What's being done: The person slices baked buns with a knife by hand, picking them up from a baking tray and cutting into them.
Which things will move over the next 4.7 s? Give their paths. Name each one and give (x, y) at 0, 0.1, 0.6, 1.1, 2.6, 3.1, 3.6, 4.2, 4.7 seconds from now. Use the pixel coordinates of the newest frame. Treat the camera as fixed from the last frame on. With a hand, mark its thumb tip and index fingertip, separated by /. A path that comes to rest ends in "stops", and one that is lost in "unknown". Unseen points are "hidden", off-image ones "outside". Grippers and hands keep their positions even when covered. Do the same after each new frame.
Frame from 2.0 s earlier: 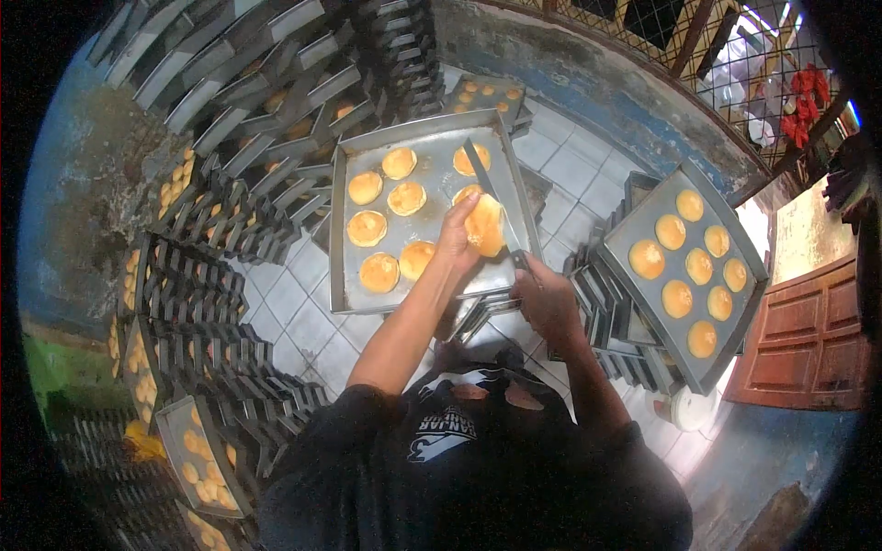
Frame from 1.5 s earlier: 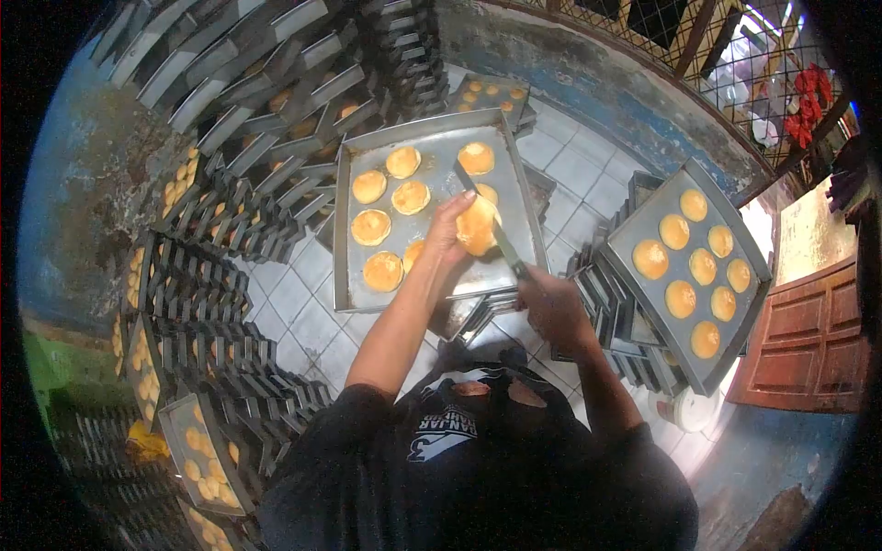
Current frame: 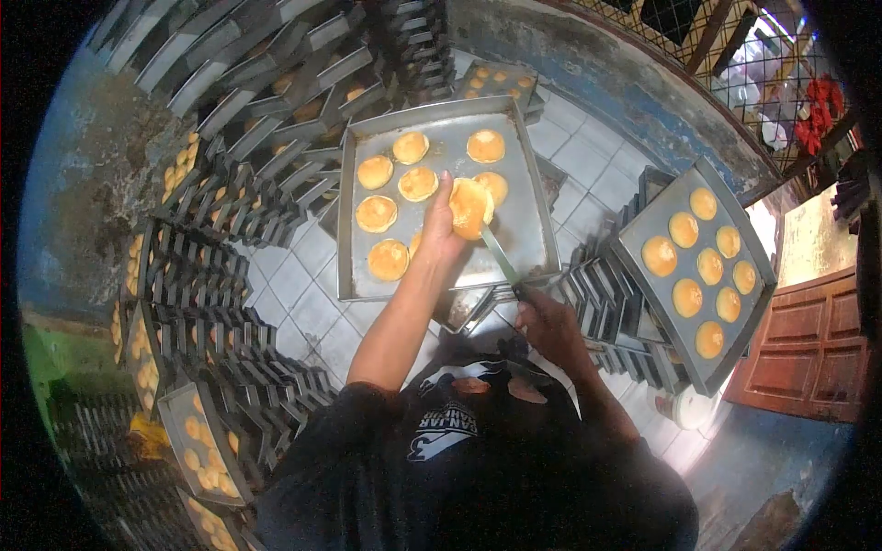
long knife with black handle: (493, 247) (496, 238) (576, 277) (546, 238) (487, 204) (488, 206) (481, 224) (486, 202) (486, 207)
round golden bun: (470, 208) (486, 215) (491, 243) stops
round golden bun: (491, 189) (491, 189) (491, 189) (497, 188) (471, 208) (468, 208) (452, 194) (478, 199) (471, 186)
left hand: (444, 175)/(467, 179) (458, 183)/(483, 186) (472, 192)/(484, 205) (507, 196)/(483, 177) (451, 170)/(465, 175) (456, 169)/(465, 177) (432, 167)/(451, 169) (452, 174)/(471, 176) (448, 164)/(465, 163)
right hand: (525, 306)/(522, 292) (518, 291)/(513, 276) (599, 336)/(591, 331) (568, 306)/(562, 294) (512, 269)/(509, 247) (518, 268)/(510, 245) (513, 289)/(510, 261) (511, 265)/(509, 246) (509, 260)/(509, 245)

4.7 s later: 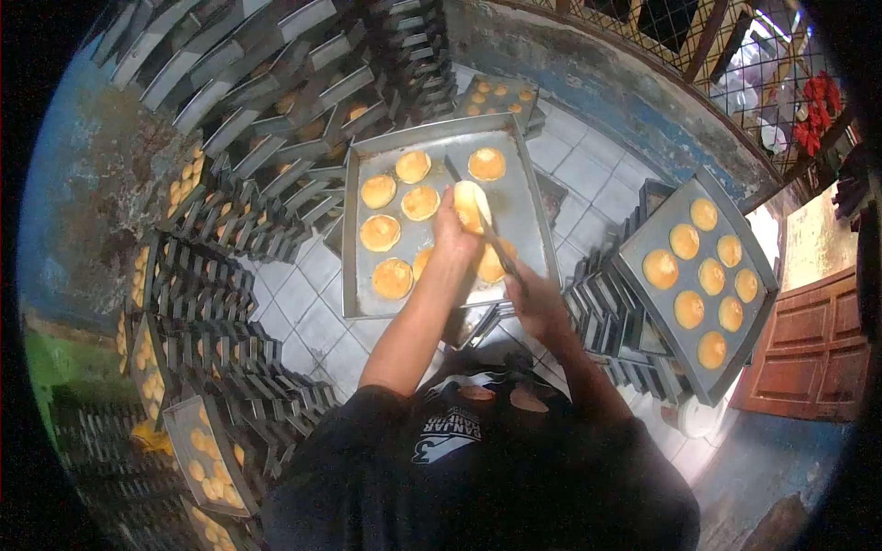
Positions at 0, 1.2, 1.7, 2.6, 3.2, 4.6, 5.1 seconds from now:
long knife with black handle: (487, 227) (566, 267) (559, 249) (480, 225) (485, 191) (484, 197) (484, 215)
round golden bun: (471, 207) (510, 215) stops
round golden bun: (487, 164) (487, 164) (489, 175) (446, 185) (475, 198) (482, 195) (476, 185)
left hand: (449, 184)/(466, 183) (477, 141)/(464, 140) (505, 174)/(486, 158) (423, 156)/(446, 156) (455, 167)/(472, 174) (453, 165)/(475, 172) (443, 157)/(466, 160)
right hand: (510, 279)/(509, 264) (571, 327)/(573, 314) (564, 305)/(565, 290) (511, 292)/(515, 265) (510, 258)/(512, 232) (504, 250)/(501, 230) (505, 266)/(504, 242)

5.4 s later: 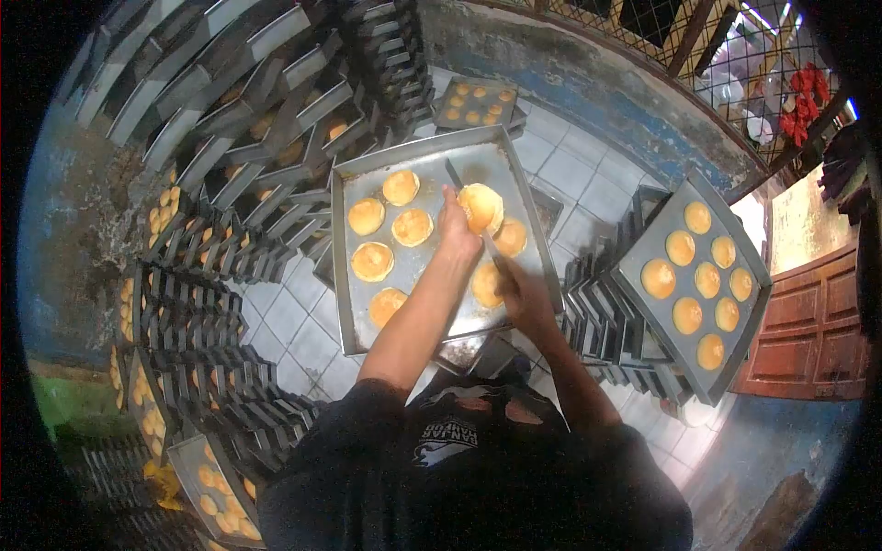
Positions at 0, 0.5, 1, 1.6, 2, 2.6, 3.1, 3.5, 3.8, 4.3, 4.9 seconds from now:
long knife with black handle: (484, 231) (562, 292) (475, 259) (331, 344) (353, 372) (398, 380) (310, 397) (461, 309) (521, 307) (451, 300) (468, 305)
square metal baking tray: (438, 241) (438, 241) (401, 298) (309, 352) (336, 347) (350, 339) stops
round golden bun: (480, 208) (298, 325) (298, 325) (298, 325) (298, 325) (298, 325) hidden hidden hidden hidden hidden
round golden bun: hidden hidden hidden (444, 315) (444, 315) (444, 315) (444, 315) (444, 315) (449, 322) (420, 272) (445, 255)
left hand: (446, 184)/(471, 184) (380, 197)/(352, 191) (341, 390)/(350, 404) (309, 416)/(316, 424) (351, 390)/(350, 394) (365, 382)/(366, 384) (313, 387)/(318, 381) (429, 315)/(420, 300) (468, 326)/(442, 304) (389, 256)/(421, 252) (414, 232)/(438, 238)
right hand: (501, 282)/(501, 258) (571, 348)/(573, 326) (522, 331)/(511, 310) (360, 373)/(348, 357) (359, 390)/(362, 385) (400, 399)/(407, 392) (337, 417)/(344, 410) (505, 389)/(503, 375) (558, 382)/(556, 370) (480, 361)/(483, 330) (486, 369)/(496, 338)

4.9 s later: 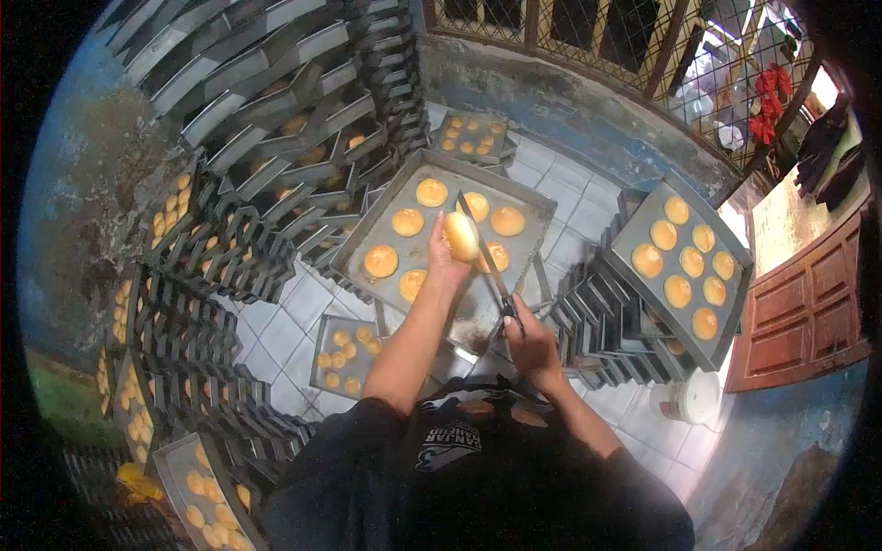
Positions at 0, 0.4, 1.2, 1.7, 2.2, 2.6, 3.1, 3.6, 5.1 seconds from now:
long knife with black handle: (489, 262) (509, 265) (513, 269) (498, 264) (504, 284) (504, 283) (509, 295) (539, 331) (499, 283)
round golden bun: (462, 236) (479, 245) (488, 270) (486, 272) (473, 263) (478, 262) (476, 264) (452, 278) (480, 302)
round golden bun: (413, 285) (413, 285) (413, 285) (413, 285) (413, 285) (413, 285) (413, 285) (413, 285) (454, 249)
left hand: (438, 210)/(457, 216) (457, 217)/(472, 224) (479, 241)/(484, 242) (474, 241)/(480, 243) (454, 235)/(466, 239) (455, 237)/(476, 239) (445, 247)/(469, 240) (421, 265)/(442, 260) (428, 228)/(452, 228)
right hand: (508, 319)/(514, 293) (533, 324)/(537, 297) (537, 324)/(537, 298) (523, 312)/(521, 287) (528, 328)/(526, 304) (527, 327)/(527, 303) (542, 340)/(540, 316) (585, 365)/(572, 353) (539, 344)/(534, 318)

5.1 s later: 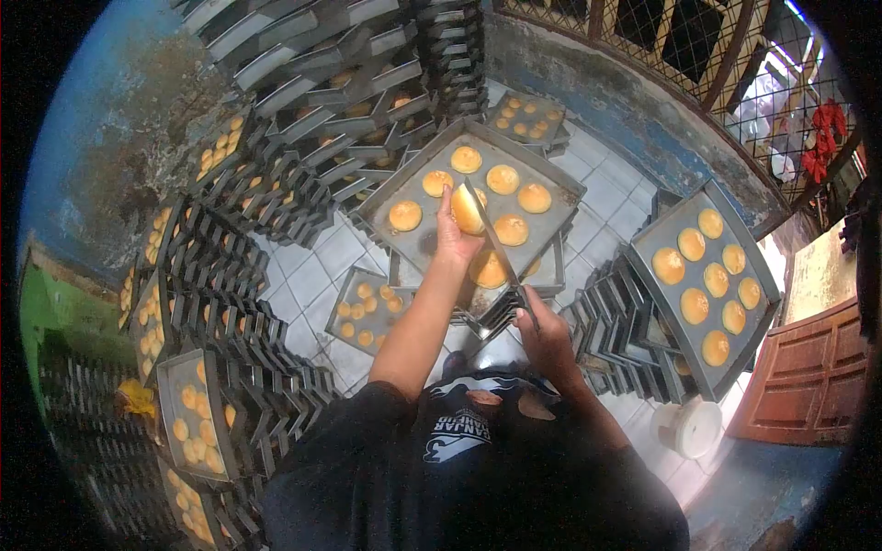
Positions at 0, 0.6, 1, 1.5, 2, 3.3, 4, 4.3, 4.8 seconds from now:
long knife with black handle: (496, 245) (500, 219) (493, 227) (487, 245) (482, 253) (504, 302) (462, 229) (452, 227) (473, 209)
round golden bun: (467, 209) (490, 229) (483, 232) (465, 220) (464, 225) (443, 238) stops
round golden bun: (404, 215) (404, 215) (404, 215) (404, 215) (404, 215) (404, 215) (416, 208) (423, 204) (457, 205)
left hand: (443, 185)/(467, 189) (469, 198)/(487, 202) (469, 198)/(482, 204) (441, 193)/(466, 197) (436, 204)/(462, 205) (417, 212)/(428, 221) (402, 188)/(414, 191) (395, 184)/(424, 181) (436, 175)/(455, 181)
right hand: (524, 314)/(526, 288) (522, 284)/(524, 261) (514, 283)/(514, 258) (511, 299)/(513, 274) (503, 300)/(501, 277) (532, 355)/(527, 344) (488, 288)/(487, 264) (485, 282)/(486, 259) (496, 265)/(499, 241)

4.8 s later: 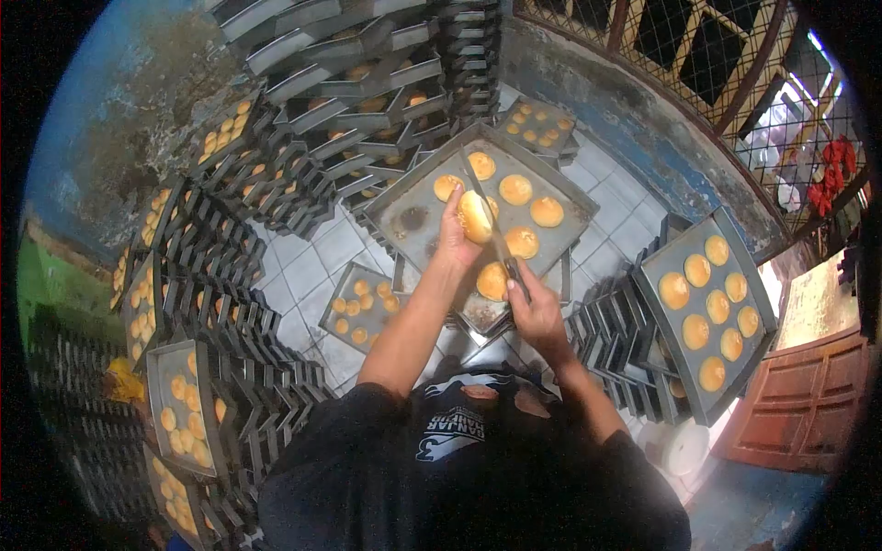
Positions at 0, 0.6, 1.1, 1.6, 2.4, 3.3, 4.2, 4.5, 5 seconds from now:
long knife with black handle: (493, 225) (482, 250) (480, 255) (490, 244) (506, 277) (495, 252) (493, 225) (507, 227) (510, 210)
round golden bun: (474, 216) (451, 210) (457, 225) (478, 235) (477, 241) (420, 213) stops
round golden bun: (448, 187) (448, 187) (448, 187) (448, 187) (448, 187) (449, 186) (460, 195) (481, 202) (498, 214)
left hand: (455, 184)/(474, 191) (430, 181)/(449, 185) (439, 202)/(455, 205) (457, 216)/(477, 214) (455, 233)/(477, 224) (452, 172)/(436, 176) (435, 172)/(459, 178) (456, 173)/(478, 184) (475, 181)/(495, 193)
right hand: (513, 285)/(517, 259) (510, 309)/(515, 279) (507, 309)/(511, 281) (514, 297)/(515, 272) (523, 302)/(518, 279) (511, 307)/(511, 294) (518, 286)/(519, 262) (532, 287)/(535, 261) (529, 267)/(532, 243)

